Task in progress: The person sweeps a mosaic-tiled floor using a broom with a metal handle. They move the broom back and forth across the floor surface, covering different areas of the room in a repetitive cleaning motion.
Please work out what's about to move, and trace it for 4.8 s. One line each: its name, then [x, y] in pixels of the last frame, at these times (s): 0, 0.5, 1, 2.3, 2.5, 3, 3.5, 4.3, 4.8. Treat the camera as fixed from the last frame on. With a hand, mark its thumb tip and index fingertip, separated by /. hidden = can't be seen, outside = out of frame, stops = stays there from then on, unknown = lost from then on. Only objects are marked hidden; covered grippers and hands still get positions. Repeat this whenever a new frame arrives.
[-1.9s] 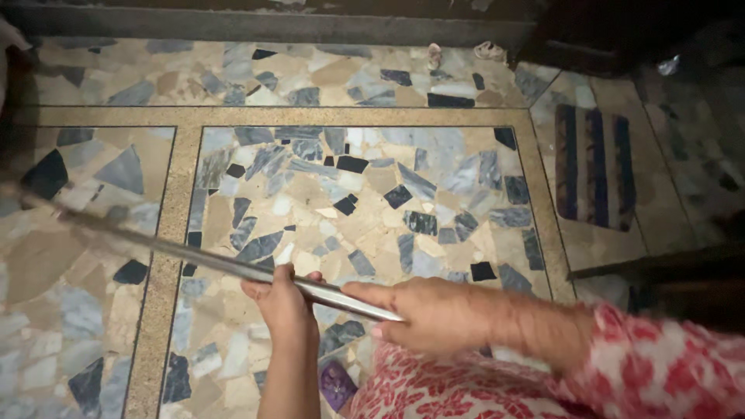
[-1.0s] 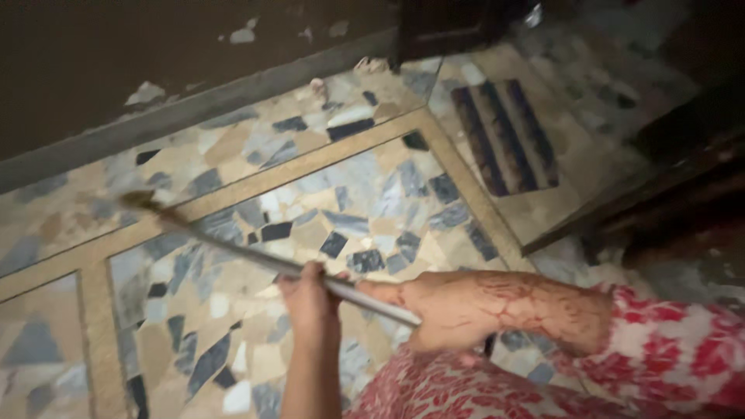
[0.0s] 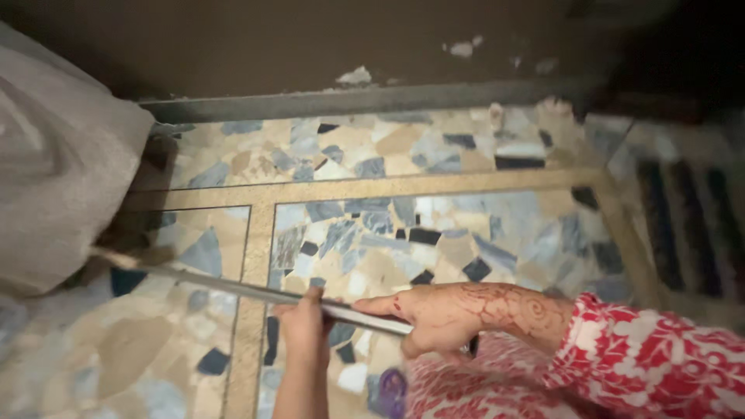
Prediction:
broom with metal handle: [256, 292] [230, 293] [238, 160] [162, 92] [149, 113] [236, 136] [270, 193] [369, 199] [410, 223]
left hand: [319, 291]/[292, 297] [291, 277]/[269, 293] [288, 160]/[280, 175] [208, 131]/[196, 128] [203, 151]/[187, 148] [272, 186]/[270, 171] [324, 226]/[297, 201] [402, 255]/[390, 238] [450, 268]/[436, 273]
right hand: [422, 350]/[362, 300] [363, 305]/[323, 272] [351, 155]/[316, 142] [164, 139]/[195, 126] [147, 155]/[184, 149] [193, 225]/[240, 185] [295, 273]/[317, 245] [377, 372]/[399, 293] [475, 327]/[462, 278]

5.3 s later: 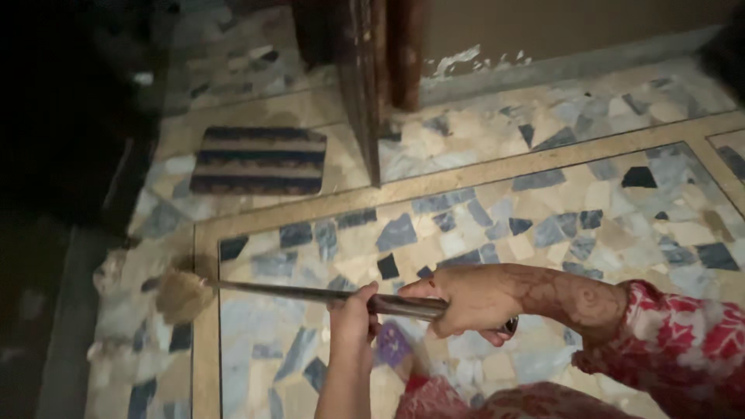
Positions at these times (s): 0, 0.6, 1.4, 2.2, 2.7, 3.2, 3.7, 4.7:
broom with metal handle: [320, 296] [321, 207] [456, 229] [481, 385] outside outside outside outside
left hand: [372, 284]/[366, 293] [375, 221]/[355, 221] [472, 225]/[470, 237] [476, 343]/[437, 368] outside outside outside outside
right hand: [443, 336]/[395, 291] [457, 278]/[398, 235] [611, 239]/[541, 219] [692, 381]/[576, 349] outside outside outside unknown

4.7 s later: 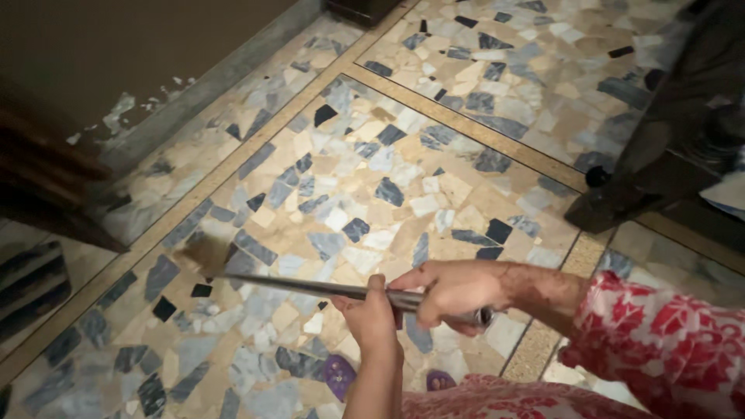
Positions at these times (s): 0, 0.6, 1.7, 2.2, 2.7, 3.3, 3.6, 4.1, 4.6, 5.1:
broom with metal handle: [326, 289] [334, 268] outside outside outside outside outside outside outside outside
left hand: [380, 280]/[335, 290] [382, 281]/[355, 281] outside outside outside outside outside outside outside outside
right hand: [429, 324]/[388, 299] [431, 356]/[409, 326] outside outside outside outside outside outside outside outside

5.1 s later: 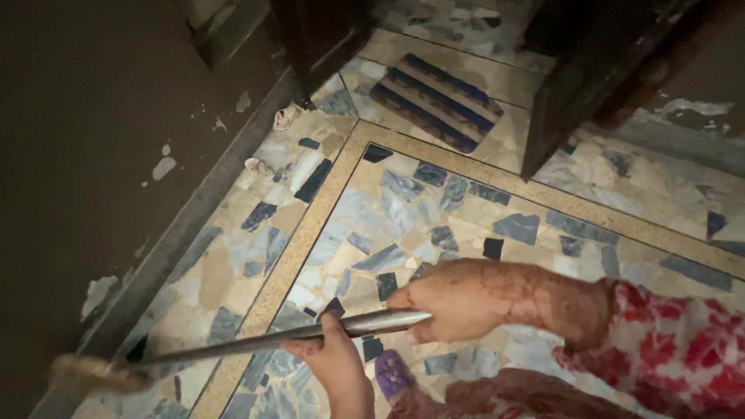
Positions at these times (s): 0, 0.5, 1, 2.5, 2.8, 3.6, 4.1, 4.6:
broom with metal handle: [262, 342] [350, 194] [427, 175] [493, 191] [499, 159] outside [512, 317] [585, 294]
left hand: [329, 316]/[290, 331] [392, 208]/[350, 220] [460, 178]/[415, 208] [521, 191]/[487, 208] [526, 176]/[500, 181] [485, 366]/[459, 393] [536, 294]/[517, 307] [604, 284]/[554, 313]
right hand: [415, 346]/[398, 327] [489, 229]/[490, 221] [589, 135]/[577, 144] [655, 161]/[635, 164] [663, 199]/[637, 192] [635, 359]/[593, 352] [701, 297]/[685, 279] outside/[737, 248]

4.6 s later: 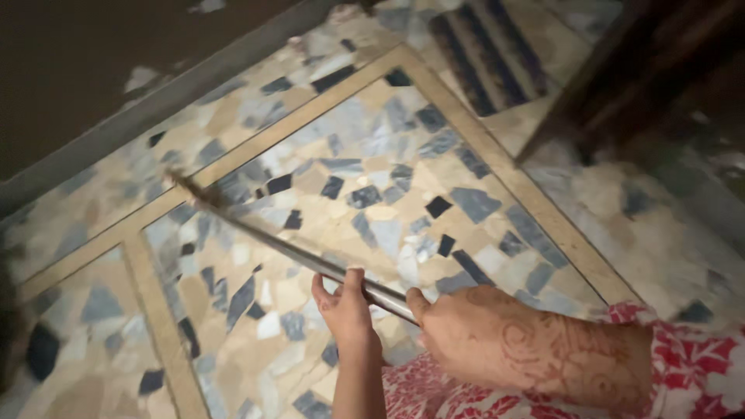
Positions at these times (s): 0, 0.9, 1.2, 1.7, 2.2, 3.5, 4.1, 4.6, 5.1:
broom with metal handle: [297, 254] outside outside outside outside outside [27, 398] [15, 269] outside
left hand: [355, 272]/[320, 273] [225, 418]/outside outside outside outside [96, 365]/[95, 374] [120, 325]/[119, 350] [112, 255]/[104, 270] [20, 275]/[15, 308]
right hand: [432, 342]/[430, 301] outside outside outside outside [84, 385]/[90, 373] [93, 332]/[108, 332] [96, 275]/[108, 264] outside

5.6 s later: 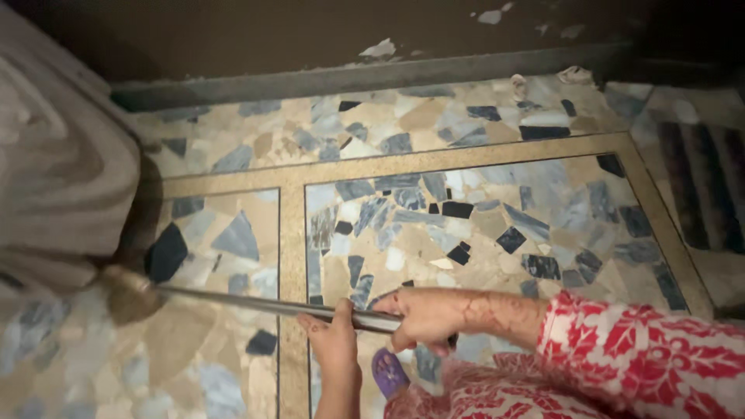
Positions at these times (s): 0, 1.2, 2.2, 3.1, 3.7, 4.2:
broom with metal handle: [274, 306] [395, 216] [547, 198] [673, 119] [646, 93] [680, 162]
left hand: [343, 297]/[295, 302] [441, 268]/[409, 252] [578, 244]/[530, 220] [669, 172]/[656, 158] [653, 165]/[611, 145] [672, 228]/[642, 208]
right hand: [399, 350]/[371, 330] [472, 323]/[453, 295] [700, 300]/[638, 263] [706, 204]/[698, 194] [715, 184]/[689, 165] [719, 240]/[714, 231]

